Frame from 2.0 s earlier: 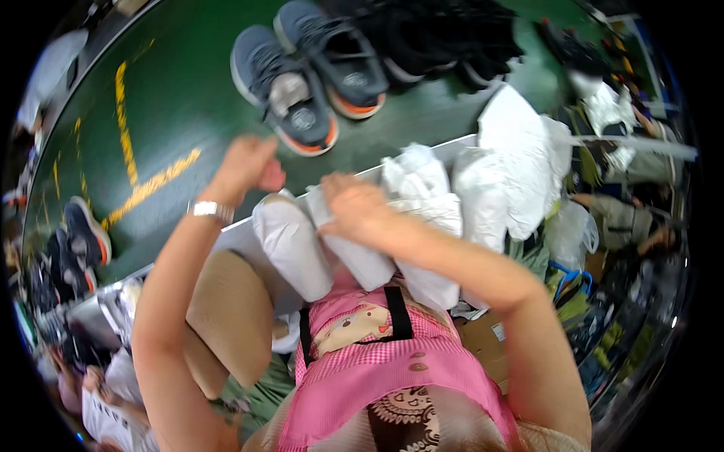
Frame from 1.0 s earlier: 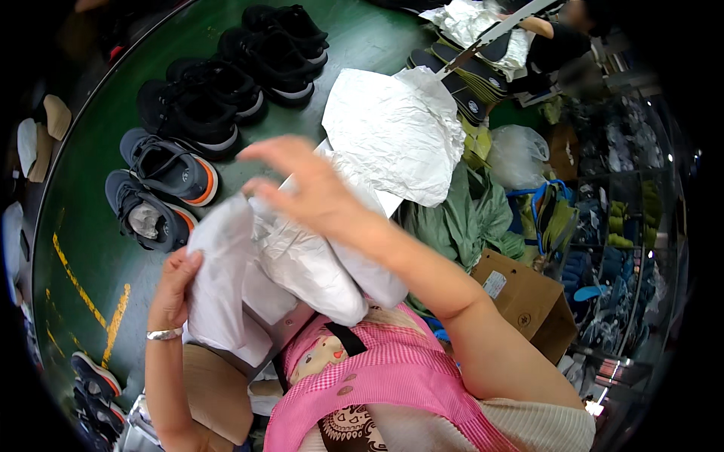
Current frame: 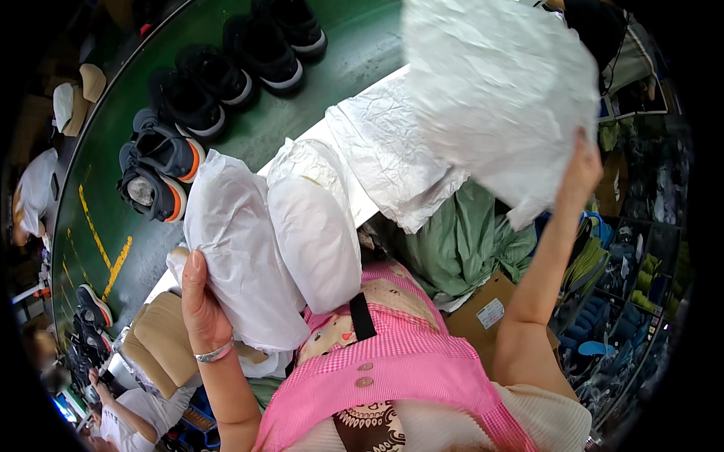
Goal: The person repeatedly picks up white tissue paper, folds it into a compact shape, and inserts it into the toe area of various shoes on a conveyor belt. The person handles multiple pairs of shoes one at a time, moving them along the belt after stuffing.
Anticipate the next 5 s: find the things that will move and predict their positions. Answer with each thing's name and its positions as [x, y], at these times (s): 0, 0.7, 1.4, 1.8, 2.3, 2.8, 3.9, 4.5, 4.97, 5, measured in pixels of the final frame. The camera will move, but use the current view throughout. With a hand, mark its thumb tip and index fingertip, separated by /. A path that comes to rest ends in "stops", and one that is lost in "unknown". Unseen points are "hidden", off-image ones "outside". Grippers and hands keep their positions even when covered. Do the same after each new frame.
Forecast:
paper-wrapped shoe insert: [241, 249] [259, 251] [288, 204] [340, 316] hidden hidden hidden hidden hidden hidden
white tissue paper sheet: [498, 96] [408, 140] [489, 144] [290, 170] [241, 216] [234, 204] [329, 122] [300, 133] [239, 101] [241, 92]
left hand: [189, 256]/[203, 235] [218, 249]/[232, 231] [254, 172]/[276, 168] [281, 146]/[305, 136] [207, 173]/[234, 155] [200, 195]/[228, 177] [165, 142]/[204, 103] [203, 109]/[270, 58] [136, 81]/[182, 36] [134, 79]/[180, 35]
right hand: [578, 127]/[573, 125] [380, 184]/[381, 163] [551, 131]/[539, 118] [308, 276]/[286, 258] [284, 147]/[310, 79] [288, 64]/[336, 82] [293, 111]/[395, 10] [330, 44]/[332, 57] [299, 229]/[325, 157] [305, 227]/[324, 167]

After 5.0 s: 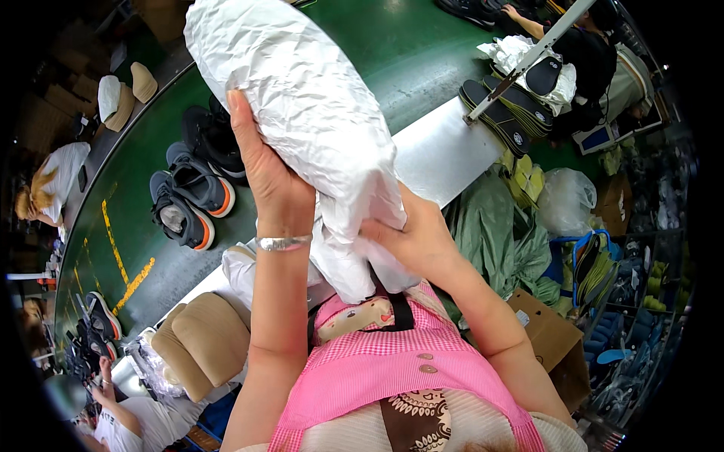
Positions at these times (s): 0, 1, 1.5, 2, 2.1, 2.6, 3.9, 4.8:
white tissue paper sheet: [311, 124] [360, 132] [340, 141] [304, 135] [303, 146] [244, 193] [202, 197] [199, 204]
grey sneaker with orange heel: [200, 181] [200, 181] [200, 181] [200, 181] [183, 176] [189, 178] [188, 188] [191, 195]
left hand: [228, 94]/[262, 66] [337, 161]/[358, 142] [316, 178]/[336, 153] [281, 166]/[293, 161] [205, 186]/[204, 176] [188, 185]/[175, 172] [189, 180]/[188, 189] [177, 203]/[181, 191]
right hand: [360, 238]/[371, 192] [439, 133]/[390, 155] [411, 135]/[381, 149] [350, 184]/[355, 136] [339, 175]/[342, 141] [259, 179]/[268, 179] [193, 196]/[212, 183] [200, 209]/[203, 181]

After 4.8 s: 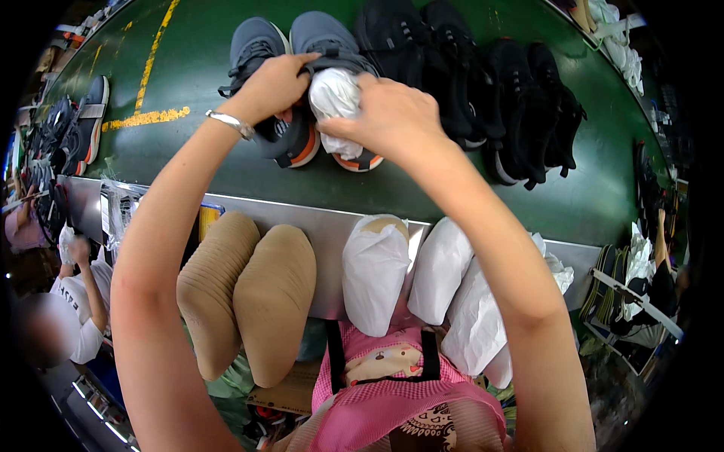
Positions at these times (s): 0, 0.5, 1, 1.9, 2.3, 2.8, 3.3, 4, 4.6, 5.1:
white tissue paper sheet: [336, 107] [341, 103] [324, 100] [306, 78] [289, 76] [289, 76] [289, 76] [289, 76] [289, 76] hidden
grey sneaker with orange heel: [334, 85] [335, 90] [325, 86] [321, 77] [303, 77] stops
grey sneaker with orange heel: [269, 90] [269, 90] [269, 90] [246, 84] [224, 98] stops
black sneaker: [396, 51] [396, 51] [396, 51] [386, 58] [462, 104] [542, 146] [523, 154] [524, 169] [527, 153] [527, 153]
black sneaker: [458, 73] [458, 73] [458, 73] [449, 66] [510, 101] [551, 167] stops
left hand: [302, 76]/[317, 59] [310, 79]/[324, 57] [316, 104]/[285, 62] [307, 85]/[279, 45] [455, 106]/[477, 73] [544, 134]/[551, 127] [539, 127]/[531, 128] [532, 126]/[523, 119] [383, 214]/[371, 221] [373, 186]/[366, 185]
right hand: [338, 122]/[370, 84] [348, 105]/[369, 77] [341, 94]/[349, 69] [401, 137]/[412, 111] [496, 167]/[505, 150] [561, 193]/[574, 170] [542, 140]/[542, 134] [554, 132]/[552, 126] [380, 255]/[392, 226] [380, 254]/[393, 233]

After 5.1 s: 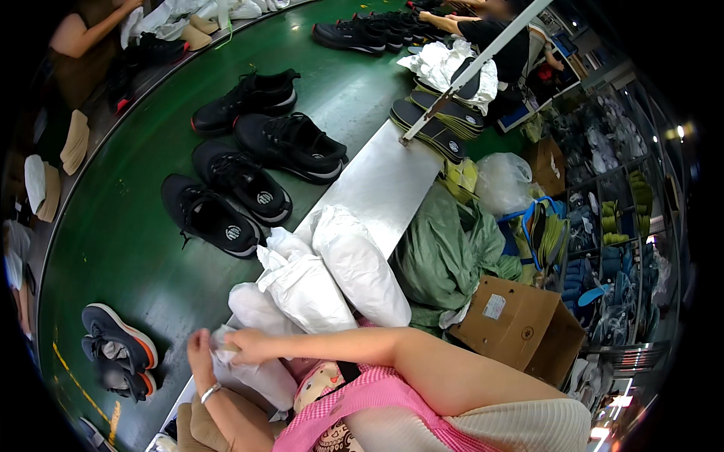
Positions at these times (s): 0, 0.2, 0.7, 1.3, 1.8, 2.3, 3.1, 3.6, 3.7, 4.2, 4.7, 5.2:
paper-wrapped shoe insert with tan end: [255, 364] [229, 342] [416, 197] [387, 206] [387, 206] [387, 206] [387, 206] [387, 206] [387, 206] [358, 184] [276, 267] [335, 329]
stack of white tissue paper: [450, 70] [450, 70] [450, 70] [443, 80] [449, 95] [447, 95] [453, 181] [460, 191] [464, 190] [444, 182] [386, 190] [377, 181]
left hand: [205, 331]/[207, 332] [193, 319]/[197, 310] [395, 176]/[390, 182] [451, 119]/[457, 110] [477, 87]/[471, 78] [454, 75]/[449, 68] [443, 89]/[448, 83] [444, 114]/[443, 109] [430, 141]/[424, 136] [370, 190]/[331, 173] [271, 243]/[268, 240] [347, 338]/[318, 308]
right hand: [233, 362]/[229, 344] [220, 312]/[231, 302] [455, 148]/[441, 145] [483, 88]/[480, 99] [497, 86]/[493, 83] [493, 84]/[490, 84] [447, 224]/[444, 214] [482, 248]/[478, 236] [490, 243]/[483, 233] [448, 240]/[434, 235] [364, 259]/[356, 263] [362, 208]/[369, 182]

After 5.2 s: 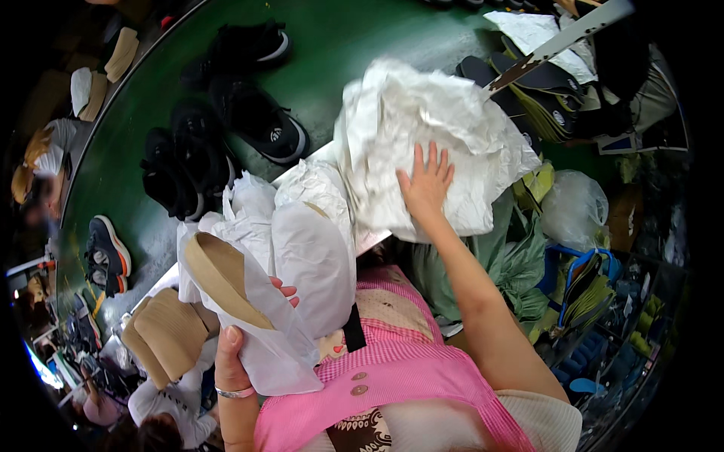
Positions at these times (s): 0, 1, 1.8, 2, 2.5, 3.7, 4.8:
paper-wrapped shoe insert with tan end: [249, 311] [135, 179] hidden hidden hidden hidden hidden
stack of white tissue paper: [430, 147] [432, 126] stops
white tissue paper sheet: hidden [341, 46] [197, 247] [184, 253] [186, 220] [109, 224] [172, 226]
left hand: [235, 332]/[262, 275] [114, 203]/[116, 185] [176, 238]/[182, 223] [187, 226]/[192, 210] [109, 261]/[123, 227] [79, 254]/[96, 199] [164, 261]/[177, 214]
right hand: [401, 171]/[419, 145] [379, 81]/[363, 70] [104, 197]/[80, 162] [148, 272]/[148, 188] [158, 209]/[200, 113] [205, 241]/[185, 209] [270, 193]/[237, 198]

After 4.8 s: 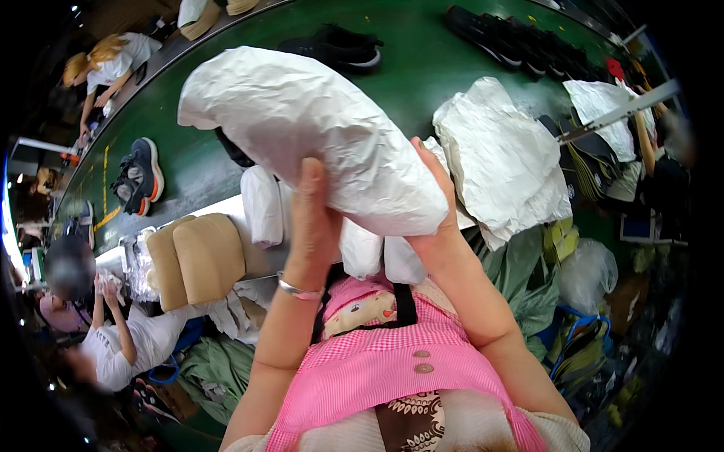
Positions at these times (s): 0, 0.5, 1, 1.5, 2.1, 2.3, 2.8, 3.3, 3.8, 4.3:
black sneaker: [232, 147] [232, 147] [222, 113] [211, 129] [215, 131] [218, 133] [215, 130] [220, 133] [227, 137] [228, 142]
white tissue paper sheet: [317, 136] [310, 123] [242, 152] [223, 142] [225, 141] [228, 139] [226, 144] [226, 139] [233, 145] [223, 152]
left hand: [307, 156]/[321, 130] [297, 113]/[326, 111] [224, 123]/[223, 110] [225, 127]/[226, 122] [225, 126]/[225, 116] [226, 123]/[224, 114] [219, 127]/[223, 112] [218, 127]/[217, 114] [231, 154]/[220, 146] [224, 155]/[211, 148]
right hand: [419, 145]/[384, 140] [347, 184]/[375, 122] [256, 162]/[280, 133] [236, 137]/[242, 112] [227, 137]/[233, 120] [231, 143]/[240, 120] [231, 155]/[233, 131] [231, 145]/[235, 129] [241, 140]/[228, 114] [233, 128]/[230, 113]

